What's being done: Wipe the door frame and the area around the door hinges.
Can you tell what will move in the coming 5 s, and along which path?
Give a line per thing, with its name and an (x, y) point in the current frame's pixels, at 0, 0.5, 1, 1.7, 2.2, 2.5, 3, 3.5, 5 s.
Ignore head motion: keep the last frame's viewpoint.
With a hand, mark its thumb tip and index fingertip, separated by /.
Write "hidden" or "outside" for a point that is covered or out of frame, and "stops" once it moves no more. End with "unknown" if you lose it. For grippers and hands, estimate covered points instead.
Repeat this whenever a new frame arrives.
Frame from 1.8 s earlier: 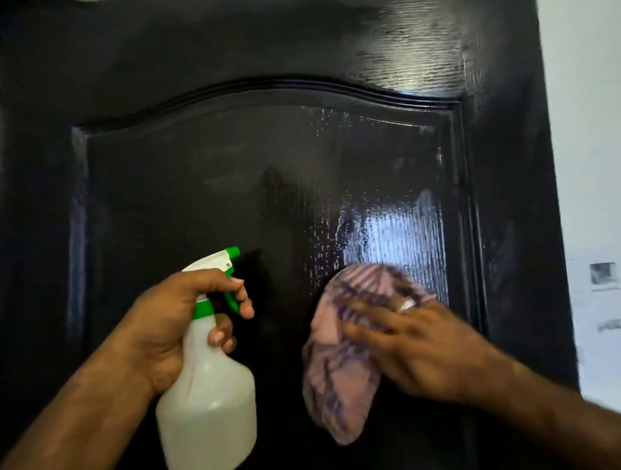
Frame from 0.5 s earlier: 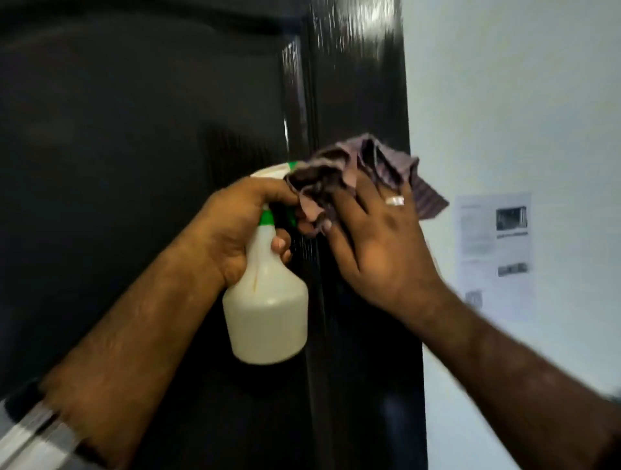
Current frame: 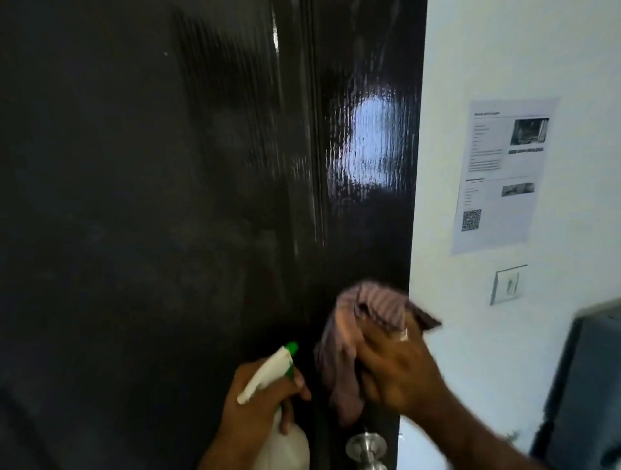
white spray bottle with green nozzle: (281, 436) (261, 428) (271, 367) (277, 445) outside outside outside outside outside
pink and purple checked cloth: (357, 329) (320, 290) (373, 252) (348, 410) (352, 407) (352, 411) (351, 412) (364, 450) (320, 430)
left hand: (310, 383)/(306, 383) (288, 355)/(285, 357) (290, 288)/(289, 305) (293, 381)/(290, 382) (298, 412)/(297, 415) (303, 413)/(301, 414) (313, 423)/(306, 413) (314, 450)/(311, 444) (287, 432)/(279, 427)
right hand: (353, 355)/(340, 321) (341, 303)/(333, 274) (377, 260)/(380, 251) (349, 426)/(348, 406) (339, 415)/(369, 396) (337, 423)/(364, 398) (342, 426)/(349, 403) (378, 439)/(386, 439) (334, 461)/(332, 421)

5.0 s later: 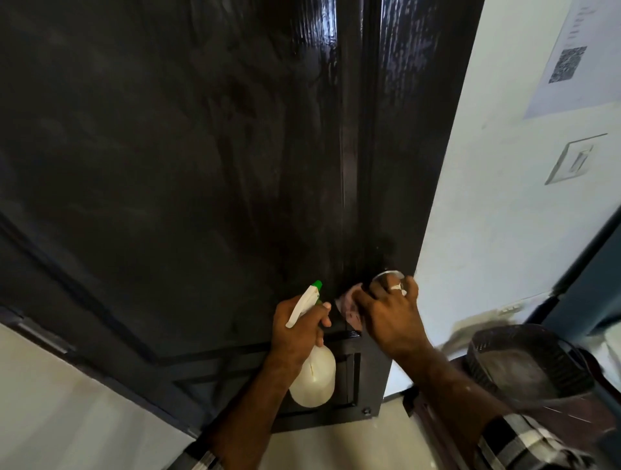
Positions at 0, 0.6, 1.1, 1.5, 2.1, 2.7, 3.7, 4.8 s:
white spray bottle with green nozzle: (313, 360) (315, 349) (319, 345) (324, 344) (328, 351) (329, 343) (335, 342) (353, 371)
pink and purple checked cloth: (352, 304) (355, 294) (366, 266) (413, 220) (372, 292) (379, 279) (389, 299) (395, 337)
dark glossy panelled door: (223, 174) (224, 174) (225, 168) (225, 168) (225, 168) (225, 168) (238, 173) (264, 174)
left hand: (324, 305)/(315, 301) (325, 294)/(317, 291) (332, 288)/(320, 280) (337, 285)/(323, 275) (339, 293)/(328, 286) (344, 285)/(338, 283) (352, 285)/(337, 274) (356, 306)/(355, 314)
right hand: (366, 328)/(364, 297) (365, 302)/(370, 283) (385, 281)/(387, 257) (413, 241)/(421, 228) (391, 283)/(400, 277) (374, 277)/(398, 274) (390, 312)/(398, 288) (390, 311)/(402, 304)

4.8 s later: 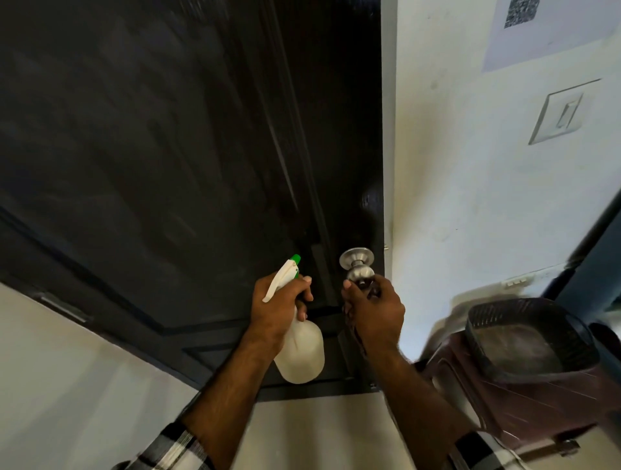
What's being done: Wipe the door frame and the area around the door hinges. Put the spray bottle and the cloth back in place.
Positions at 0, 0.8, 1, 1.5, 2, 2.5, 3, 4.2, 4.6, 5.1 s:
white spray bottle with green nozzle: (300, 337) (311, 301) (309, 293) (308, 292) (353, 313) (470, 314) (512, 324) (500, 344) stops
pink and purple checked cloth: (355, 308) (345, 277) (343, 265) (343, 262) (413, 286) (552, 325) (556, 324) (576, 264) (596, 262) (616, 280)
dark glossy panelled door: (199, 155) (212, 153) (219, 147) (218, 156) (336, 130) stops
left hand: (306, 278)/(306, 286) (320, 247)/(309, 243) (319, 241)/(309, 237) (317, 245)/(312, 246) (367, 260)/(358, 258) (497, 285)/(490, 279) (528, 300)/(515, 292) (562, 256)/(561, 257) (615, 224)/(607, 228) (608, 229)/(597, 220)
right hand: (350, 283)/(366, 276) (346, 251)/(352, 248) (344, 242)/(349, 241) (342, 236)/(346, 238) (412, 244)/(410, 258) (555, 277)/(554, 290) (547, 288)/(548, 297) (589, 241)/(578, 234) outside/(615, 230) outside

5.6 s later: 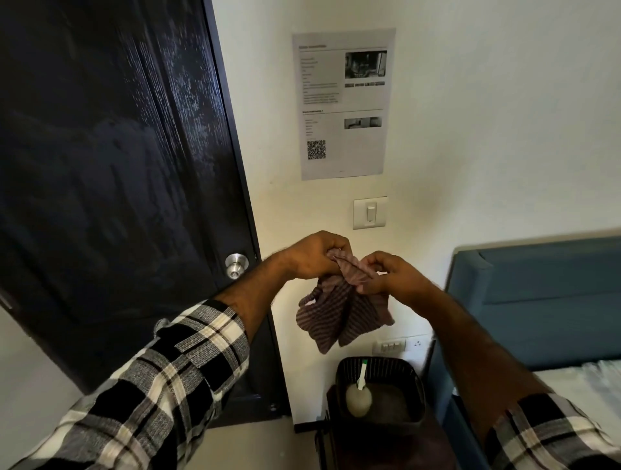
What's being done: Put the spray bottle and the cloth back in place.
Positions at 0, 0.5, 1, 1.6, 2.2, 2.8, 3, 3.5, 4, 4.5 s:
pink and purple checked cloth: (343, 304) (362, 290) (356, 286) (335, 288) (344, 280) (350, 290) (349, 286) (358, 344) (389, 409) (400, 407)
left hand: (338, 271)/(342, 266) (350, 286)/(342, 269) (330, 254)/(325, 266) (326, 241)/(325, 246) (294, 252)/(298, 259) (348, 259)/(348, 263) (358, 253)/(353, 256) (351, 310)/(355, 307) (371, 397)/(374, 390) (387, 399)/(387, 391)
right hand: (359, 291)/(359, 272) (365, 269)/(363, 264) (372, 268)/(371, 260) (355, 276)/(353, 277) (385, 260)/(381, 252) (357, 259)/(361, 259) (372, 259)/(367, 247) (381, 327)/(378, 313) (414, 403)/(410, 397) (417, 395)/(412, 396)

